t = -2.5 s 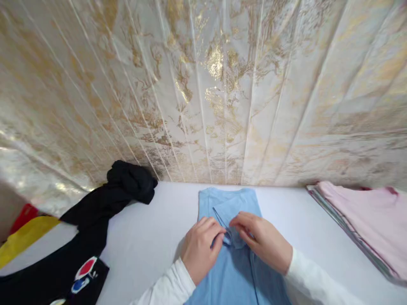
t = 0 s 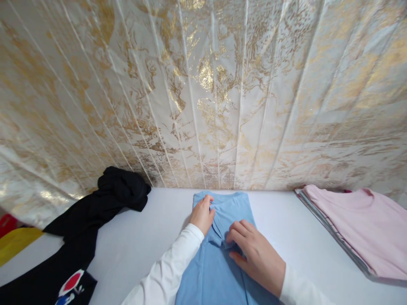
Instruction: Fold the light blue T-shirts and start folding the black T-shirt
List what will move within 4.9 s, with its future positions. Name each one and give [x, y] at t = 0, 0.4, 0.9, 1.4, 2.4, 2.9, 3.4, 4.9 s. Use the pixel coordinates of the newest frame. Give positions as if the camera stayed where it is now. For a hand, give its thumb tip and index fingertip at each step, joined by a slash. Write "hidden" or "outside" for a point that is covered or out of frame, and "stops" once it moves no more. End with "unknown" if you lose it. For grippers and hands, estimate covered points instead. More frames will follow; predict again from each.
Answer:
light blue T-shirt: [224, 258] [223, 260] [224, 260] [226, 258] [224, 254] [224, 259] [226, 261] [227, 282]
left hand: [212, 210]/[215, 203] [213, 209]/[216, 203] [211, 211]/[214, 201] [227, 229]/[231, 211] [197, 201]/[199, 190] [196, 193]/[194, 193] [199, 192]/[197, 190] unknown
right hand: [236, 251]/[228, 246] [232, 248]/[227, 247] [231, 232]/[229, 240] [237, 225]/[232, 210] [224, 226]/[225, 204] [201, 244]/[195, 219] [200, 250]/[194, 222] unknown

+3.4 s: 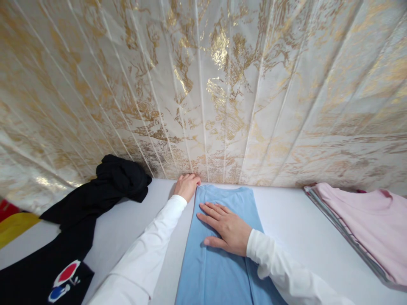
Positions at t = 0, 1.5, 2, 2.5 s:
light blue T-shirt: [225, 254] [227, 276] [232, 296] outside

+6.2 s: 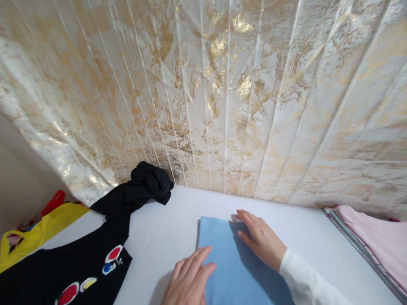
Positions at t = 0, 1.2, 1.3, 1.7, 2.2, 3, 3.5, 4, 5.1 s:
light blue T-shirt: [232, 263] [246, 256] [246, 256] [241, 249] [244, 255] [247, 254] [247, 254] [244, 250] [243, 251]
left hand: [203, 277]/[219, 260] [235, 272]/[238, 243] [239, 274]/[241, 243] outside/[282, 257] outside/[290, 272] [246, 245]/[246, 222] [237, 246]/[235, 224] [214, 212]/[220, 201] [217, 215]/[221, 207]
right hand: [236, 231]/[232, 219] [244, 292]/[243, 250] [250, 283]/[246, 246] [277, 221]/[271, 214] [272, 215]/[269, 213] [255, 233]/[252, 217] [242, 249]/[243, 223] [244, 224]/[238, 214] [229, 207]/[228, 209]

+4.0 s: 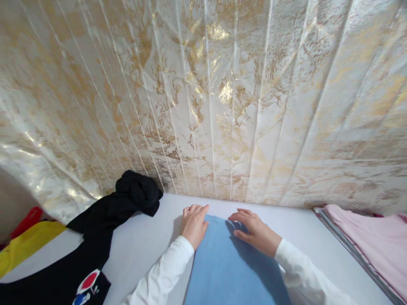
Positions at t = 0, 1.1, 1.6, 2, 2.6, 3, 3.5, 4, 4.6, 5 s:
left hand: [204, 220]/[210, 208] [207, 224]/[210, 214] [207, 224]/[212, 223] [206, 225]/[211, 224] [206, 226]/[212, 225] [206, 226]/[212, 225] [208, 225]/[212, 225] [208, 225]/[212, 225] [209, 225]/[216, 224] [208, 224]/[218, 220]
right hand: [235, 231]/[228, 221] [219, 214]/[218, 216] [223, 218]/[216, 220] [219, 222]/[216, 223] [224, 215]/[219, 217] [231, 218]/[218, 222] [230, 219]/[219, 221] [230, 222]/[218, 224] [218, 214]/[218, 218] [220, 212]/[221, 216]

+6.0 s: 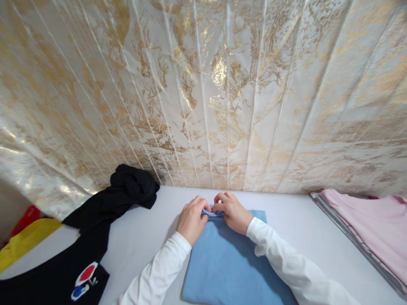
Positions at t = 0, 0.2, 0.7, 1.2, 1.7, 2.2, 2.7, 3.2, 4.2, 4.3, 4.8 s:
left hand: [204, 214]/[210, 214] [205, 212]/[209, 212] [202, 211]/[210, 202] [219, 241]/[219, 219] outside/[230, 281] [219, 276]/[224, 243] [232, 269]/[231, 238] [234, 242]/[226, 216] [219, 238]/[210, 215] [204, 247]/[199, 224] [194, 284]/[190, 281]
right hand: [229, 212]/[212, 213] [229, 209]/[214, 209] [227, 209]/[214, 203] [230, 263]/[228, 230] outside/[230, 272] [245, 294]/[240, 253] [237, 283]/[240, 242] [238, 244]/[239, 218] [236, 242]/[235, 218] [239, 235]/[236, 213] [195, 216]/[195, 207]

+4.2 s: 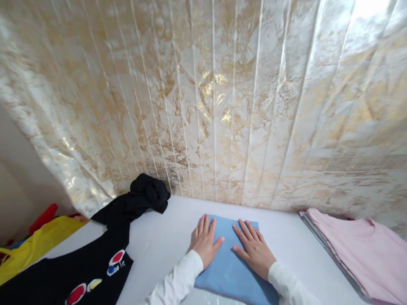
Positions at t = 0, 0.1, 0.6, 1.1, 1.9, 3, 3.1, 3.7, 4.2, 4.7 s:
light blue T-shirt: [231, 256] [231, 256] [224, 258] [220, 263] [236, 262] [236, 265] [235, 264] [236, 259] [235, 262] [235, 263]
left hand: [220, 241]/[213, 222] [208, 246]/[204, 228] [199, 274]/[195, 273] [188, 278]/[191, 269] [271, 304]/[266, 279] outside/[284, 302] outside/[284, 304] [235, 286]/[243, 275] [217, 282]/[224, 259] [208, 278]/[214, 253]
right hand: [233, 246]/[233, 227] [236, 239]/[234, 222] [200, 222]/[200, 216] [199, 222]/[200, 217] [269, 238]/[266, 233] [265, 232]/[264, 235] [263, 230]/[262, 232] [236, 230]/[231, 231] [222, 226]/[223, 229] [225, 228]/[225, 230]

